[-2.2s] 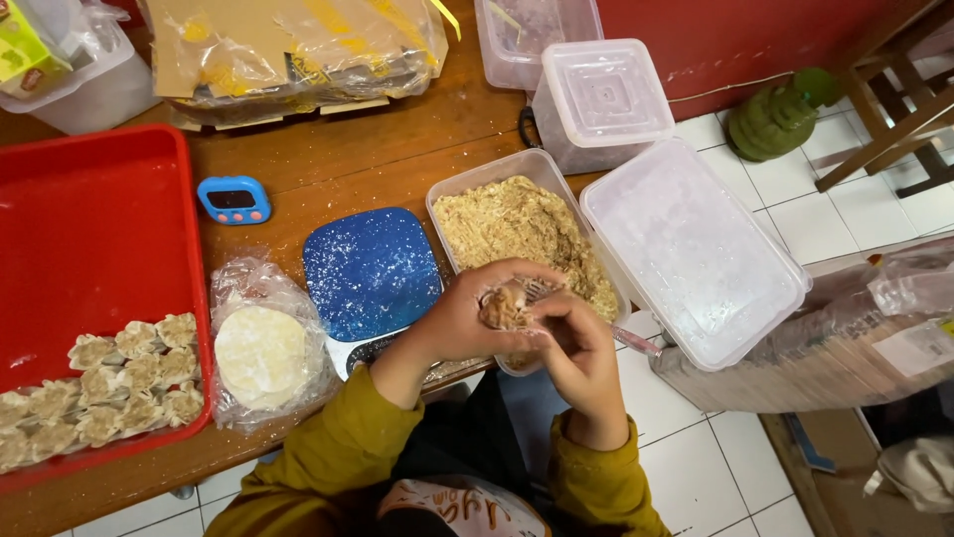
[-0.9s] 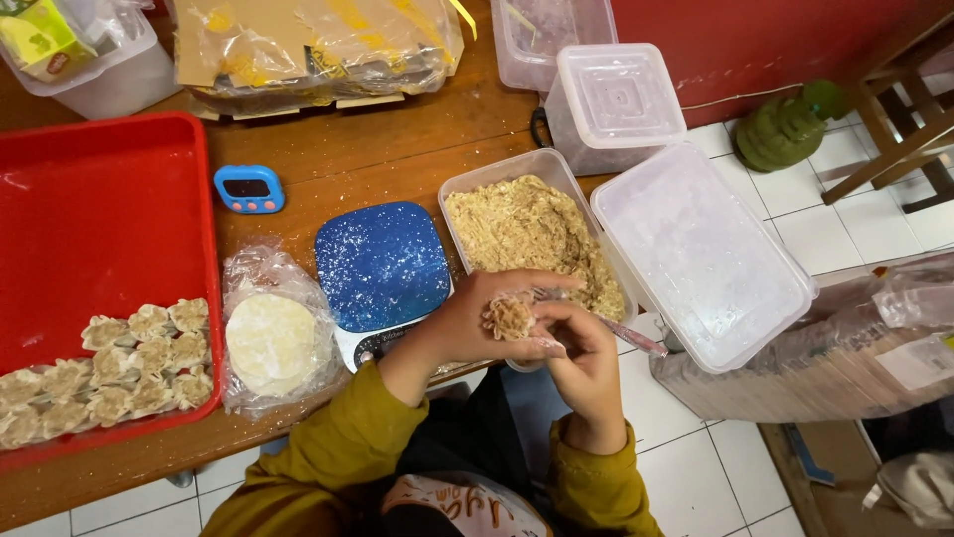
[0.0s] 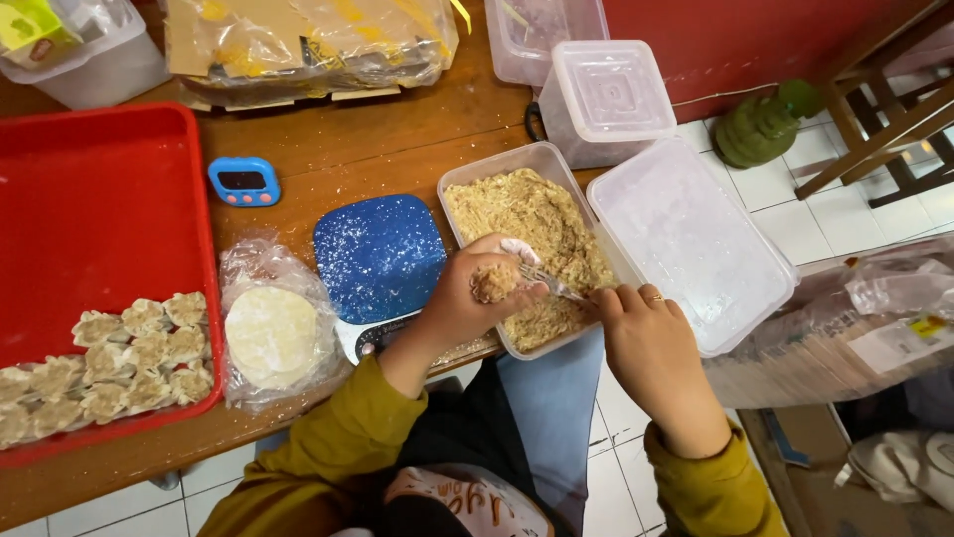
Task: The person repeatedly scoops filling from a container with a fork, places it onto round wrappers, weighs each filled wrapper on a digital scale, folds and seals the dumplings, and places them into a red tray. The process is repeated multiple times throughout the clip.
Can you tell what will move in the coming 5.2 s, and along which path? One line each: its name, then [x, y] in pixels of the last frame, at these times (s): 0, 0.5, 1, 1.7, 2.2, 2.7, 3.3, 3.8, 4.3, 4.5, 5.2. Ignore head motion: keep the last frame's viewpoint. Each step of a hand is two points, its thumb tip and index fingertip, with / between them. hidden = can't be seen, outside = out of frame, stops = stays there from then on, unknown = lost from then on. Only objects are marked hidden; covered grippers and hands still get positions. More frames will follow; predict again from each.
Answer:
metal fork: [574, 295] [590, 298] [573, 337] [546, 240] [575, 263] [561, 276] [580, 297] [569, 326] [593, 307] [563, 304] [566, 302]
open-topped dumpling: [495, 280] [480, 289] [496, 301] [505, 265] [493, 260] [493, 262] [497, 261] [506, 291] [512, 286] [511, 283] [503, 284]
left hand: [540, 296]/[520, 286] [523, 301]/[503, 291] [533, 331]/[524, 296] [541, 282]/[524, 265] [527, 276]/[510, 260] [534, 278]/[512, 268] [530, 276]/[512, 267] [542, 328]/[538, 306] [537, 312]/[537, 284] [545, 315]/[534, 289] [542, 321]/[526, 294]
right hand: [617, 319]/[605, 307] [643, 318]/[614, 310] [643, 356]/[620, 339] [570, 286]/[569, 262] [611, 299]/[604, 292] [600, 310]/[586, 300] [634, 328]/[615, 317] [632, 346]/[614, 336] [657, 331]/[642, 318] [614, 328]/[600, 315] [619, 320]/[602, 309]

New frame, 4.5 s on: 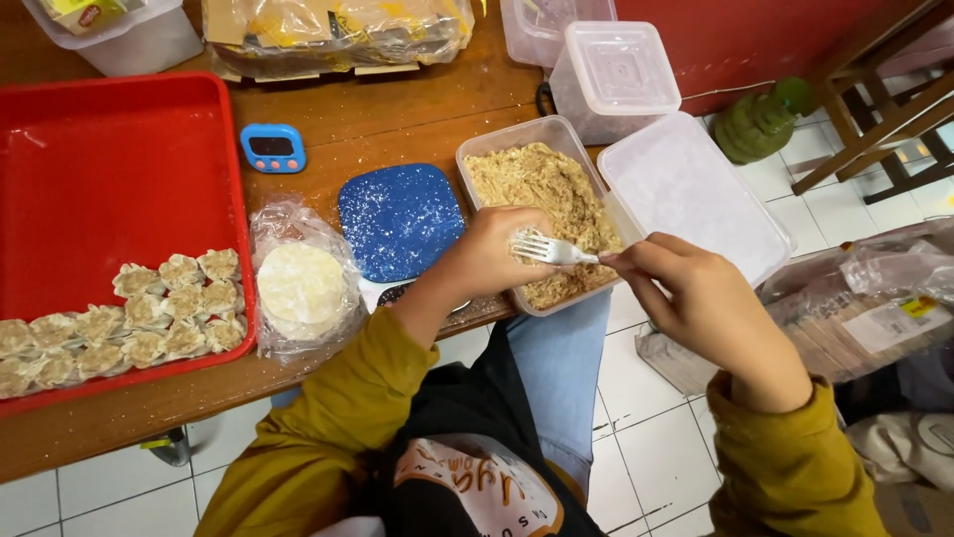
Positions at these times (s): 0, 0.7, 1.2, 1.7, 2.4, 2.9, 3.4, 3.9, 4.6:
metal fork: [578, 255] [581, 256] [604, 238] [611, 253] [621, 272] stops
open-topped dumpling: [526, 245] [519, 245] [507, 240] [444, 234] [81, 266] [86, 280] [92, 294] stops
round dumpling wrapper: [303, 289] [303, 289] [303, 289] [303, 289] [303, 289] [303, 289] [303, 289] [294, 280] [281, 286]
left hand: [559, 273]/[549, 249] [556, 277]/[541, 253] [544, 263]/[523, 247] [396, 192]/[457, 180] outside outside [232, 272]/[238, 255] stops
right hand: [626, 276]/[612, 265] [631, 268]/[615, 259] [644, 256]/[639, 257] [431, 255]/[406, 213] [81, 268]/[73, 269] [47, 318]/[53, 286] [304, 326]/[312, 303] [314, 324]/[315, 311] [307, 312]/[312, 311]

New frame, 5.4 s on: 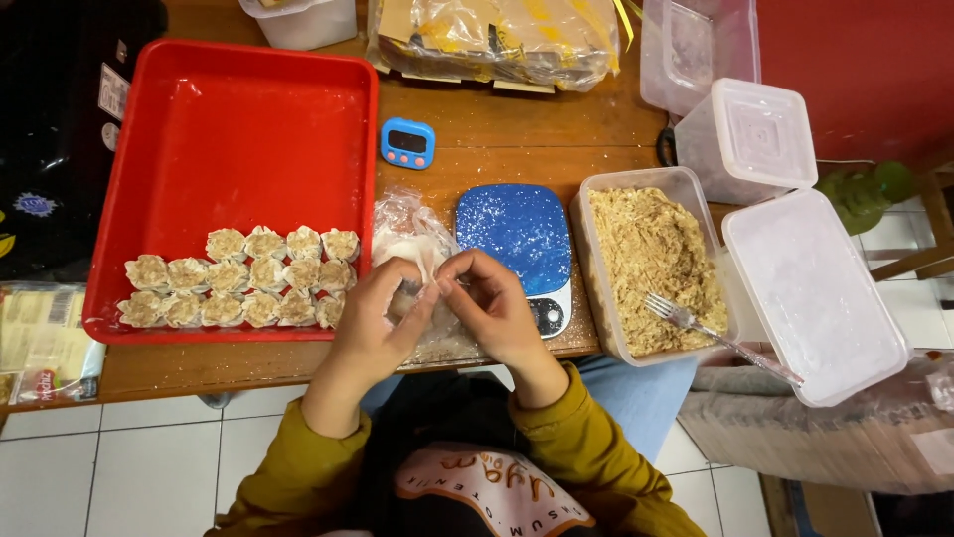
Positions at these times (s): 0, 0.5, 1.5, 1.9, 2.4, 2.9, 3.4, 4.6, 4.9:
metal fork: [715, 336] [715, 336] [715, 336] [715, 336] [686, 320] [725, 298] [699, 314] [708, 310] [718, 298]
round dumpling wrapper: [419, 265] [465, 257] [553, 252] [526, 291] [590, 281] [610, 290] [602, 292] [654, 285] [628, 274]
round dumpling wrapper: [408, 268] [398, 254] [398, 287] stops
left hand: [439, 293]/[428, 293] [363, 260]/[375, 262] [451, 280]/[463, 238] [497, 248]/[525, 228] [559, 247]/[572, 226] [576, 254]/[600, 250] [571, 258]/[593, 254] [616, 247]/[650, 247] [589, 238]/[625, 237]
right hand: [440, 285]/[439, 283] [497, 258]/[494, 261] [595, 254]/[572, 226] [668, 303]/[658, 289] [719, 339]/[715, 337] [769, 330]/[759, 333] [734, 345]/[724, 351] [731, 325]/[722, 314] [763, 328]/[746, 321]

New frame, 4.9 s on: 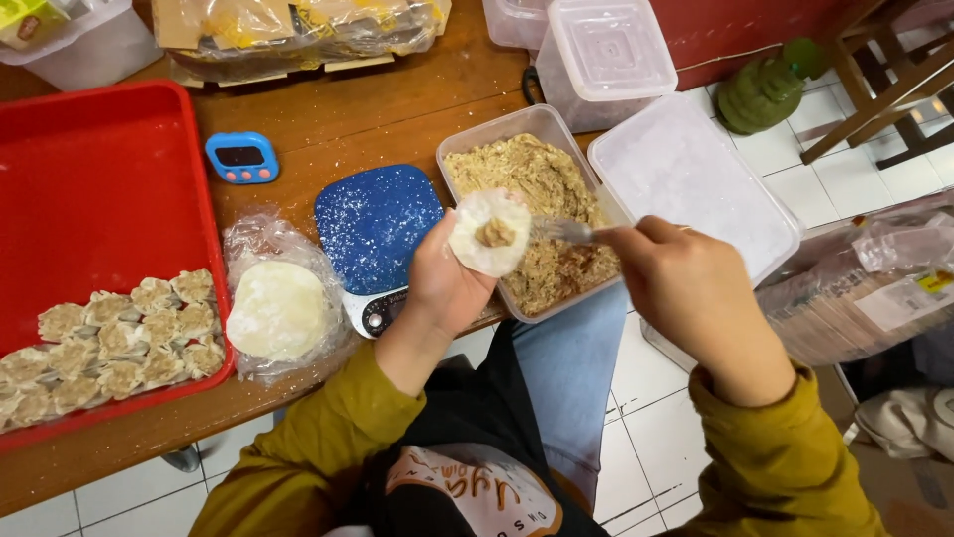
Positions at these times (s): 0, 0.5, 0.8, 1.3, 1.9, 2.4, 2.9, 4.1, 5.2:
metal fork: [578, 233] [536, 242] [571, 261] [541, 272] [599, 255] [607, 233] [585, 221] [569, 224] [525, 238]
round dumpling wrapper: [490, 233] [493, 239] [471, 223] [476, 227] [467, 218] [498, 222] [516, 233] [468, 210] [485, 223]
left hand: [453, 205]/[495, 193] [457, 216]/[496, 200] [431, 203]/[468, 184] [435, 206]/[472, 190] [428, 204]/[464, 184] [466, 205]/[503, 188] [484, 204]/[525, 198] [425, 186]/[465, 168] [447, 198]/[489, 182]
right hand: [626, 251]/[610, 248] [592, 257]/[572, 263] [612, 266]/[598, 279] [577, 286]/[566, 287] [623, 272]/[609, 259] [629, 250]/[617, 237] [621, 239]/[608, 235] [620, 242]/[603, 243] [559, 260]/[549, 260]

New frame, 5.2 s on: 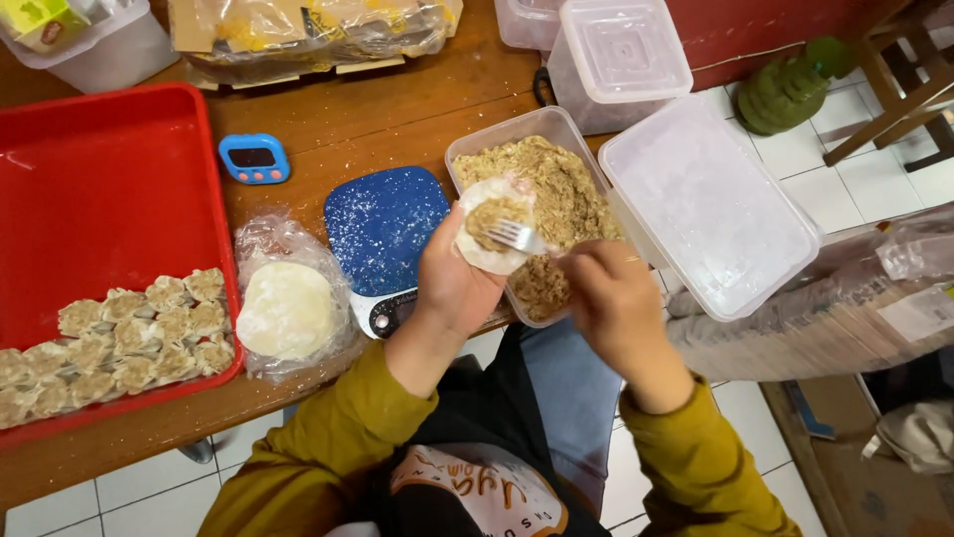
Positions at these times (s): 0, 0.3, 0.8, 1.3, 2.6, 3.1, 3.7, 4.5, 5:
metal fork: [534, 243] [503, 257] [453, 221] [455, 214] [653, 290] stops
round dumpling wrapper: [495, 225] [434, 224] [391, 243] [391, 243] [537, 231] [522, 220] [538, 242] [543, 255] [534, 252]
left hand: [457, 200]/[500, 185] [389, 204]/[430, 181] [362, 227]/[350, 175] [364, 255]/[358, 232] [534, 218]/[514, 146] [555, 251]/[530, 170] [573, 282]/[570, 186] [586, 297]/[597, 215] [578, 292]/[591, 214]
right hand: [569, 264]/[559, 264] [535, 278]/[530, 276] [498, 243]/[491, 237] [499, 238]/[494, 228] [576, 198]/[539, 188] [561, 224]/[553, 200] [558, 272]/[560, 260] [563, 273]/[554, 252] [561, 280]/[559, 265]

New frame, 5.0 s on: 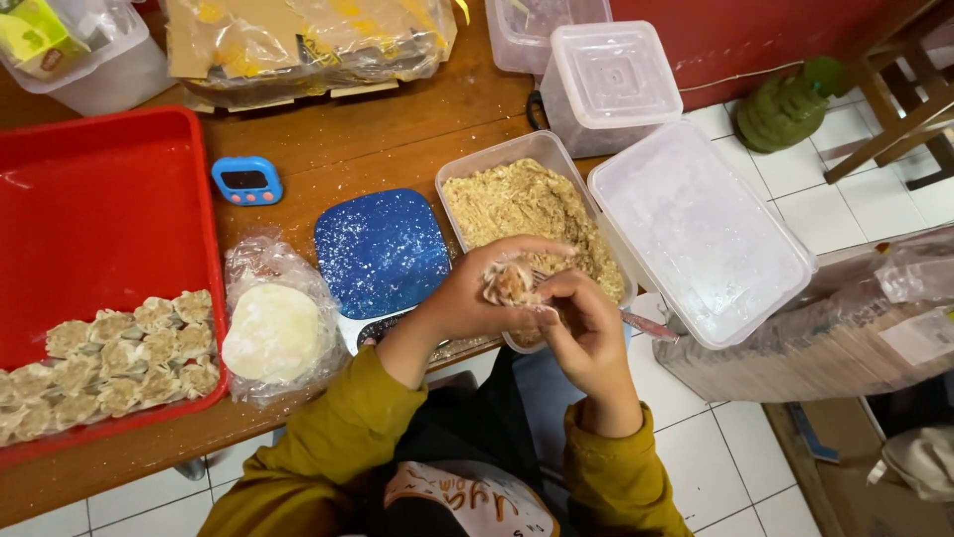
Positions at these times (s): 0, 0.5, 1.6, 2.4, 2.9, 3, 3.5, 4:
metal fork: [632, 318] [632, 318] [632, 318] [571, 286] [506, 338] [503, 335] [485, 338] [508, 324]
round dumpling wrapper: [510, 282] [505, 287] [481, 288] [458, 289] [456, 309] [457, 312] [457, 309] [457, 303]
left hand: [555, 322]/[570, 243] [557, 333]/[572, 255] [533, 303]/[545, 242] [503, 307]/[478, 288] [493, 322]/[478, 315] [491, 324]/[477, 320] [493, 326]/[472, 319] [493, 322]/[473, 311]
right hand: [540, 307]/[540, 292] [529, 308]/[527, 279] [514, 314]/[501, 285] [607, 298]/[603, 295] [574, 352]/[552, 332] [567, 347]/[552, 334] [567, 337]/[533, 331] [581, 338]/[555, 319]

